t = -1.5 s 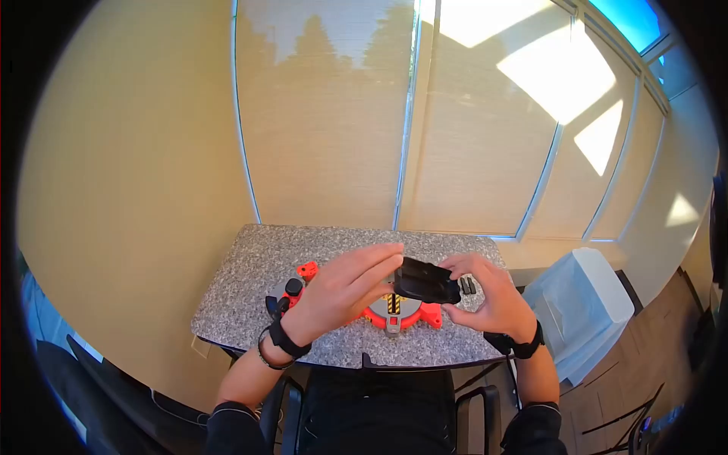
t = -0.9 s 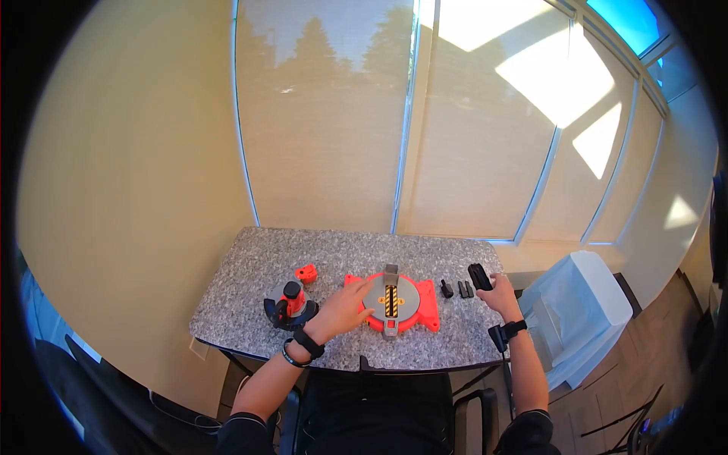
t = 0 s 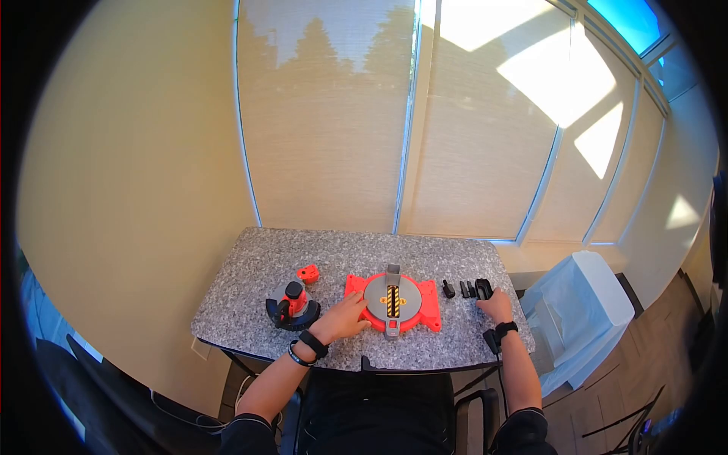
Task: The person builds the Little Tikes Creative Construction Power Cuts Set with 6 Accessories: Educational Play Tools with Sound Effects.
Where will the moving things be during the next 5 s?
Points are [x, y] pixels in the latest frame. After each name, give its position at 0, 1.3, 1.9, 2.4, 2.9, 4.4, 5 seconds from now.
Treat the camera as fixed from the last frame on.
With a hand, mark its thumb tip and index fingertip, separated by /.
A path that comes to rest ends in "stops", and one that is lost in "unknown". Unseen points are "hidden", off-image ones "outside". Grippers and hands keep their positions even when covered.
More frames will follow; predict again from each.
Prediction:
black threaded knob: [448, 290] [447, 287] [443, 291] [444, 289] [440, 286] [424, 318] [427, 317]
right hand: [478, 301]/[494, 293] [446, 287]/[447, 273] [441, 293]/[439, 282] [442, 294]/[443, 279] [437, 287]/[439, 273] [416, 322]/[420, 308] [417, 320]/[421, 306]

